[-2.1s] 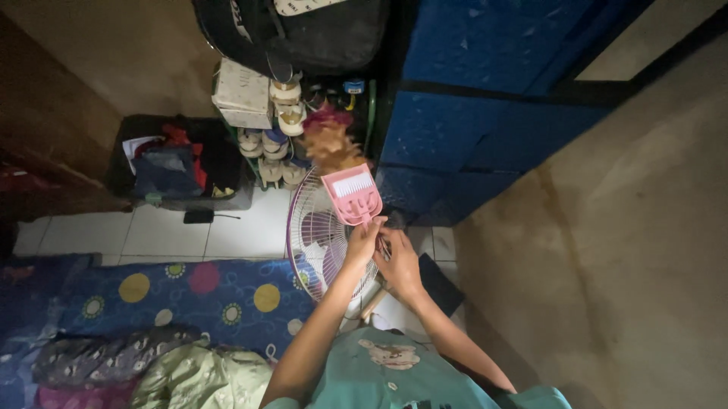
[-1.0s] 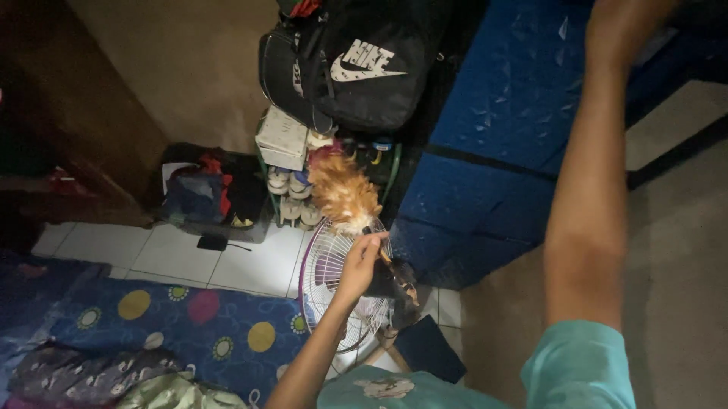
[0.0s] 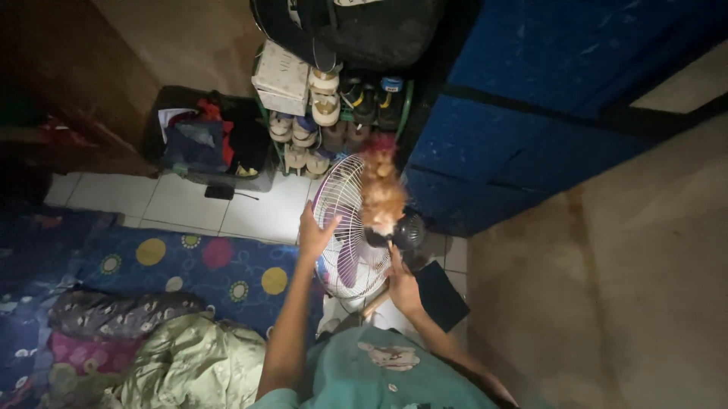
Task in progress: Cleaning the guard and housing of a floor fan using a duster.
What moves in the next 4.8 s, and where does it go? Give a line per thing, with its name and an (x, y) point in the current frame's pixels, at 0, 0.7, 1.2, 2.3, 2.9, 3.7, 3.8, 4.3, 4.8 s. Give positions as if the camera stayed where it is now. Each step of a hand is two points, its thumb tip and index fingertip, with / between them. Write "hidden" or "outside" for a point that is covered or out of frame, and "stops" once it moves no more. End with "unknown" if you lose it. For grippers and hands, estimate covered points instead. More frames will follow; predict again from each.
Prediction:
brown feather duster with pink tip: (383, 197) (349, 196) (409, 193) (368, 206) (383, 202) (349, 210) (380, 217) (374, 207) (424, 188)
floor fan with white and purple guard: (353, 227) (365, 226) (360, 219) (371, 214) (368, 218) (368, 215) (368, 217) stops
left hand: (338, 217)/(307, 199) (346, 228)/(317, 206) (340, 259)/(309, 229) (353, 251)/(326, 232) (355, 213)/(323, 192) (355, 259)/(322, 243) (354, 260)/(316, 244) (350, 225)/(317, 204) (359, 237)/(324, 225)
right hand: (391, 272)/(395, 243) (384, 283)/(375, 251) (403, 271)/(409, 254) (387, 280)/(390, 253) (404, 271)/(405, 245) (388, 276)/(383, 249) (404, 285)/(404, 257) (399, 273)/(399, 244) (425, 253)/(434, 241)

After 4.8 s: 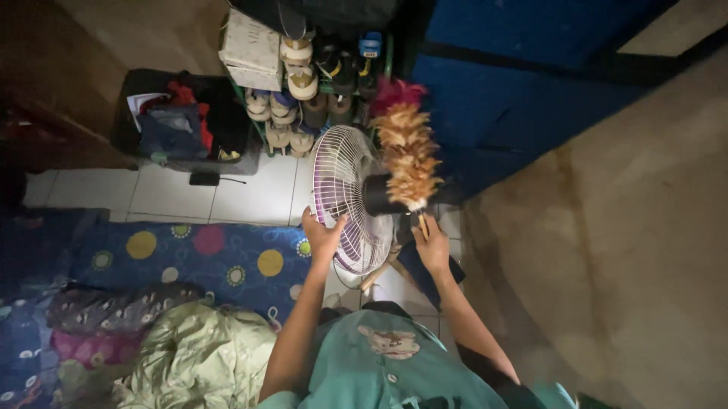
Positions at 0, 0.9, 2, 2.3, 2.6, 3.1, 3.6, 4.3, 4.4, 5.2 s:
brown feather duster with pink tip: (408, 158) (345, 151) (431, 164) (403, 169) (337, 173) (302, 148) (374, 131) (427, 228) (429, 186) (398, 216)
floor fan with white and purple guard: (353, 199) (375, 230) (431, 244) (423, 244) (387, 234) (355, 210) (374, 209) (429, 182) (426, 181) (422, 180)
left hand: (346, 214)/(309, 205) (356, 223)/(348, 213) (398, 222)/(402, 167) (382, 234)/(381, 178) (342, 239)/(327, 191) (324, 225)/(282, 195) (363, 216)/(354, 166) (390, 170)/(388, 136) (387, 168)/(390, 134) (393, 170)/(393, 131)
right hand: (414, 225)/(423, 212) (373, 240)/(386, 210) (455, 255)/(467, 226) (446, 252)/(452, 221) (410, 247)/(407, 215) (390, 204)/(379, 181) (425, 206)/(426, 176) (442, 282)/(447, 264) (450, 249)/(453, 239) (468, 236)/(449, 217)

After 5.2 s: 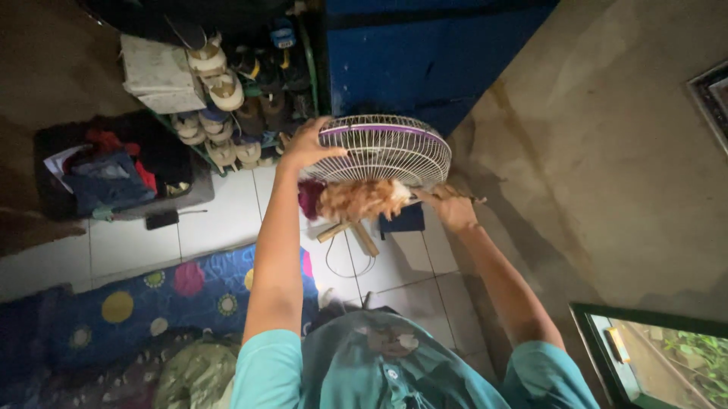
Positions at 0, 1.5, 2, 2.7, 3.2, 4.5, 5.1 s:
brown feather duster with pink tip: (366, 199) (380, 185) (385, 199) (404, 176) (455, 148) (455, 139) (445, 168)
floor fan with white and purple guard: (378, 157) (383, 159) (381, 161) (384, 162) (389, 160) (396, 150) (396, 164)
left hand: (346, 156)/(334, 117) (340, 162)/(328, 127) (336, 165)/(323, 130) (342, 165)/(330, 133) (370, 174)/(348, 139) (366, 189)/(346, 155) (372, 213)/(341, 161)
right hand: (438, 197)/(415, 185) (449, 195)/(434, 183) (455, 205)/(441, 196) (473, 258)/(446, 213) (428, 213)/(436, 202) (416, 199)/(419, 190) (415, 207)/(413, 202)

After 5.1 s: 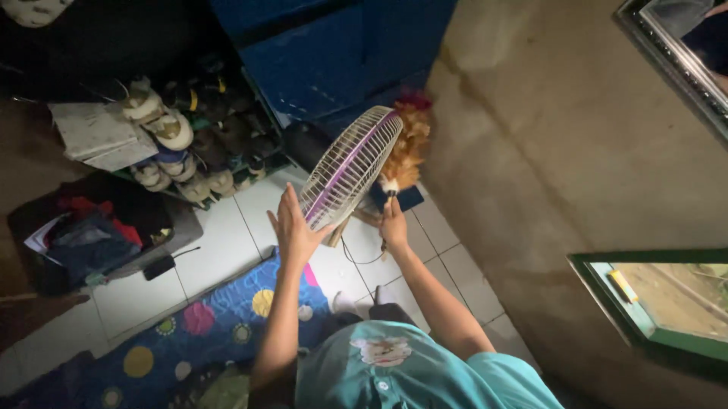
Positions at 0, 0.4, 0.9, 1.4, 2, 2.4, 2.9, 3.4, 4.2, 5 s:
brown feather duster with pink tip: (406, 153) (399, 129) (411, 129) (423, 117) (392, 85) (363, 127) (388, 127) (355, 139) (382, 156) (268, 248)
floor fan with white and purple guard: (347, 168) (351, 157) (352, 153) (349, 159) (341, 176) (341, 178) (337, 177) (333, 192) (325, 203) (300, 243)
left hand: (336, 223)/(289, 181) (349, 191)/(319, 149) (338, 197)/(307, 158) (331, 208)/(301, 165) (316, 201)/(296, 175) (336, 204)/(305, 172) (322, 211)/(291, 178) (354, 212)/(320, 167) (315, 236)/(296, 194) (246, 250)/(220, 256)
right hand: (386, 200)/(384, 195) (380, 205)/(388, 190) (394, 190)/(401, 179) (400, 189)/(403, 180) (381, 176)/(380, 172) (400, 202)/(401, 192) (414, 200)/(415, 190) (397, 214)/(398, 201) (430, 209)/(430, 200) (345, 265)/(341, 256)

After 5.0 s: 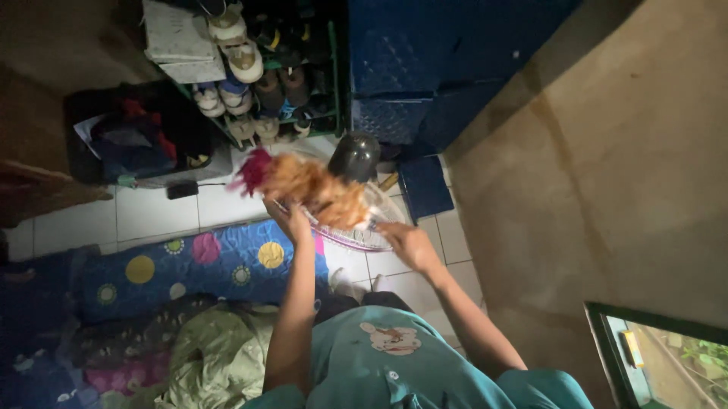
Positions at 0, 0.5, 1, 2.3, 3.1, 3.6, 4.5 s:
brown feather duster with pink tip: (317, 192) (306, 191) (362, 162) (390, 205) (385, 216) (397, 195) (374, 215)
floor fan with white and purple guard: (340, 201) (338, 202) (335, 198) (317, 196) (311, 193) (322, 190) (335, 201)
left hand: (290, 189)/(263, 188) (290, 196)/(283, 187) (303, 187)/(266, 183) (280, 186)/(247, 172) (268, 178)/(241, 163) (289, 173)/(260, 153) (300, 175)/(270, 162)
right hand: (383, 232)/(381, 223) (375, 232)/(370, 222) (412, 214)/(411, 203) (408, 246)/(402, 236) (416, 244)/(409, 239) (424, 221)/(420, 215) (422, 273)/(416, 263)

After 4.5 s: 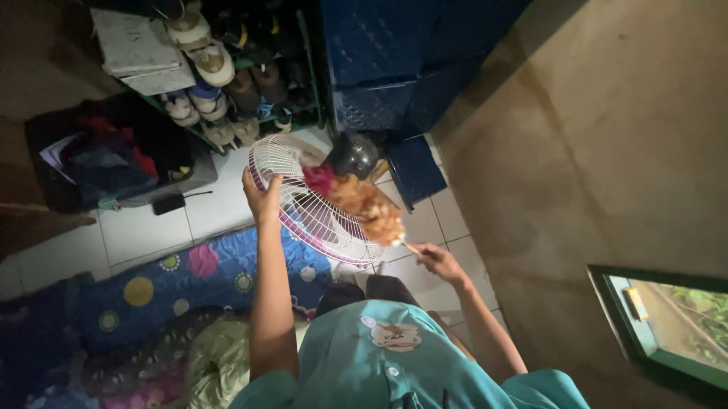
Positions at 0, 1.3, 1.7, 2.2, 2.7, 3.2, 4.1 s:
brown feather duster with pink tip: (362, 204) (365, 201) (357, 196) (402, 190) (339, 149) (325, 166) (312, 171)
floor fan with white and purple guard: (320, 197) (312, 192) (306, 190) (314, 193) (316, 198) stops
left hand: (279, 175)/(246, 165) (281, 185)/(240, 174) (281, 187)/(239, 177) (280, 186)/(241, 176) (281, 189)/(240, 182) (282, 191)/(240, 183) (279, 192)/(238, 188)
right hand: (418, 257)/(410, 247) (382, 243)/(378, 247) (370, 237)/(371, 238) (407, 229)/(409, 229) (389, 220)/(377, 200) (383, 224)/(372, 203) (380, 230)/(377, 225)

